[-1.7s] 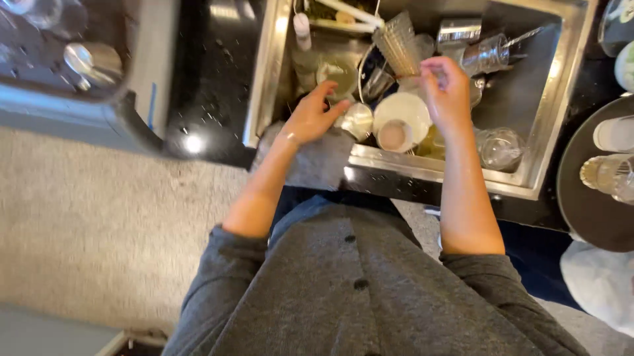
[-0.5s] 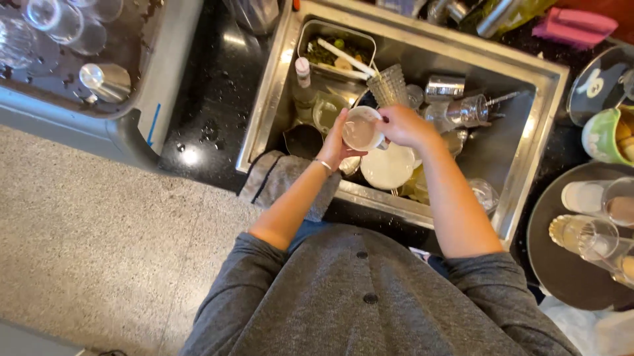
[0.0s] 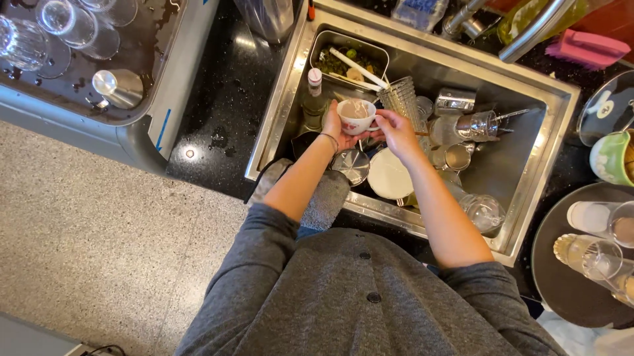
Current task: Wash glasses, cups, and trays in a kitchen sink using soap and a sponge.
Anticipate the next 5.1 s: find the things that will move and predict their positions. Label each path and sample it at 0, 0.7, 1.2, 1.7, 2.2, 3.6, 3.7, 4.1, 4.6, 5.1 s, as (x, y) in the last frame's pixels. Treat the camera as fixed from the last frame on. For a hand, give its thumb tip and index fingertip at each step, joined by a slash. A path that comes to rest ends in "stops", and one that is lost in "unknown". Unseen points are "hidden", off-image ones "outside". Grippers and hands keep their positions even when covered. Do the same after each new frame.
white teacup with pink print: (357, 116) (362, 111) (340, 77) (343, 62) (338, 76) (376, 114) (370, 115) (380, 115) (377, 121) (381, 114)
blue sponge: (420, 8) (420, 8) (420, 8) outside (421, 10) (384, 130) (382, 138) (386, 139) (374, 149) (373, 142)
left hand: (333, 96)/(363, 111) (344, 97)/(360, 109) (303, 72)/(347, 68) (305, 58)/(349, 52) (311, 72)/(340, 64) (366, 88)/(381, 100) (369, 95)/(375, 101) (366, 101)/(381, 114) (372, 96)/(388, 111) (357, 102)/(368, 96)
right hand: (378, 116)/(373, 112) (387, 115)/(379, 114) (417, 52)/(426, 32) (385, 2)/(394, 5) (400, 7)/(408, 2) (382, 133)/(368, 125) (394, 122)/(370, 119) (371, 139)/(378, 132) (359, 144)/(374, 141) (356, 138)/(376, 139)

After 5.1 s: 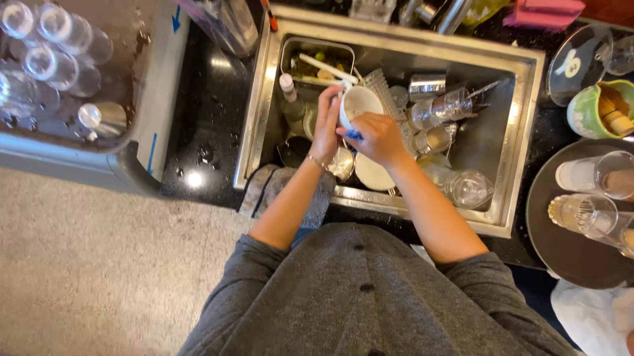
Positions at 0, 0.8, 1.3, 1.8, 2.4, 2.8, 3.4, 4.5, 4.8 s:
white teacup with pink print: (361, 108) (365, 92) (357, 97) (354, 108) (350, 116) (361, 113) (367, 101) stops
blue sponge: (354, 134) (352, 113) (350, 129) (347, 136) (396, 111) (372, 107) (392, 105) (373, 93) (390, 105)
left hand: (335, 100)/(346, 92) (340, 86)/(337, 55) (329, 81)/(341, 55) (343, 86)/(346, 69) (341, 115)/(333, 75) (359, 126)/(375, 87) (353, 105)/(342, 66) (357, 109)/(379, 67) (355, 102)/(340, 63)
right hand: (337, 133)/(357, 132) (359, 102)/(359, 100) (344, 132)/(349, 115) (334, 146)/(346, 127) (424, 100)/(403, 96) (373, 117)/(368, 89) (373, 106)/(376, 90) (368, 94)/(368, 75) (370, 96)/(375, 84)

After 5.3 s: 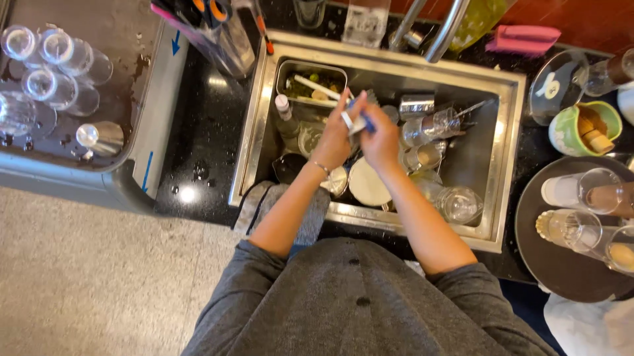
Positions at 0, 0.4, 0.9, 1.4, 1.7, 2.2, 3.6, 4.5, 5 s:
white teacup with pink print: (355, 122) (352, 129) (361, 117) (371, 145) (364, 144) (365, 139) (378, 136) (332, 131) (371, 118)
blue sponge: (366, 120) (374, 124) (378, 136) (390, 139) (379, 145) (380, 140) (377, 169) (358, 27) (358, 27)
left hand: (347, 131)/(357, 93) (344, 132)/(327, 92) (354, 128)/(324, 90) (357, 122)/(356, 102) (365, 148)/(372, 112) (356, 141)/(371, 103) (364, 144)/(363, 104) (319, 129)/(308, 111) (368, 94)/(367, 95)
right hand: (365, 125)/(363, 104) (361, 124)/(367, 111) (368, 125)/(364, 122) (397, 136)/(389, 121) (369, 153)/(374, 134) (367, 137)/(369, 141) (383, 147)/(378, 160) (411, 54)/(424, 39) (383, 97)/(372, 96)

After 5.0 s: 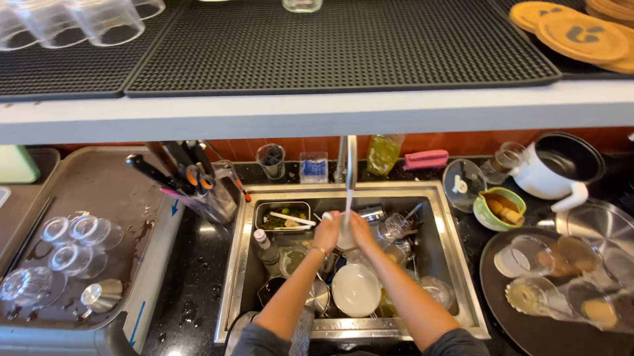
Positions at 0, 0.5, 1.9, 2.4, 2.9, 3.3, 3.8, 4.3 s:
white teacup with pink print: (344, 231) (341, 230) (330, 224) (364, 231) (349, 234) (334, 230) (359, 237) (330, 232)
left hand: (335, 214)/(336, 215) (329, 212)/(338, 215) (314, 228)/(321, 220) (351, 220)/(355, 216) (335, 217)/(348, 220) (315, 229)/(334, 225) (352, 217)/(359, 225) (323, 218)/(330, 218)
right hand: (348, 214)/(340, 214) (344, 217)/(342, 214) (336, 224)/(329, 212) (361, 239)/(367, 221) (357, 231)/(353, 222) (339, 218)/(340, 226) (366, 228)/(366, 220) (330, 218)/(329, 227)

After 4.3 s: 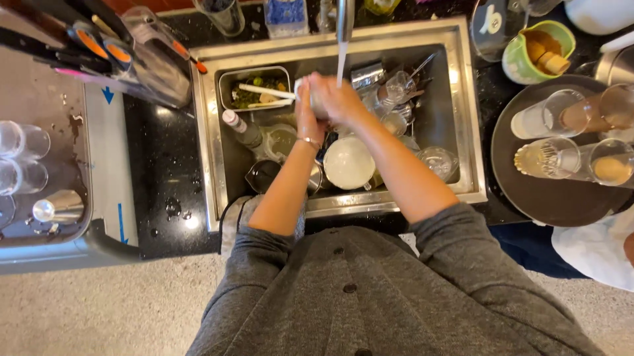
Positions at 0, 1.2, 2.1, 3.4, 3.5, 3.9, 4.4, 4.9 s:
white teacup with pink print: (315, 99) (311, 110) (336, 105) (354, 94) (351, 92) (322, 96) (336, 83) (321, 97)
left hand: (304, 81)/(313, 79) (304, 91)/(317, 98) (323, 91)/(333, 90) (330, 71)/(355, 79) (331, 79)/(345, 84) (321, 86)/(318, 85) (349, 71)/(341, 73) (318, 84)/(316, 82)
right hand: (313, 81)/(312, 92) (312, 84)/(311, 94) (339, 101)/(344, 80) (356, 105)/(359, 102) (346, 106)/(349, 106) (327, 85)/(323, 85) (357, 88)/(348, 84) (342, 50)/(331, 55)

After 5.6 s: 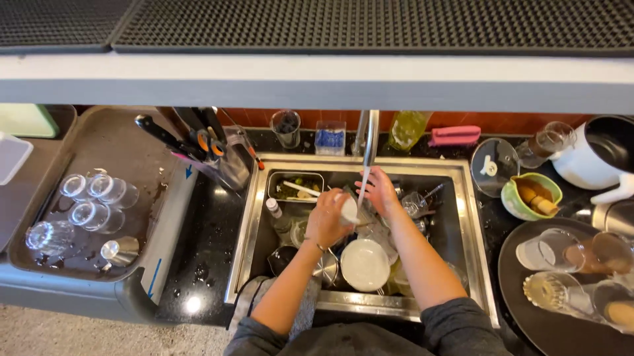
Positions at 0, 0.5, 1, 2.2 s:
white teacup with pink print: (348, 210) (337, 220) (348, 240) (384, 227)
left hand: (353, 226)/(348, 196) (326, 210)/(334, 208) (349, 259)/(347, 225) (345, 220)/(345, 227)
right hand: (377, 168)/(366, 171) (397, 142)/(385, 146) (355, 239)/(357, 233) (393, 255)/(389, 270)

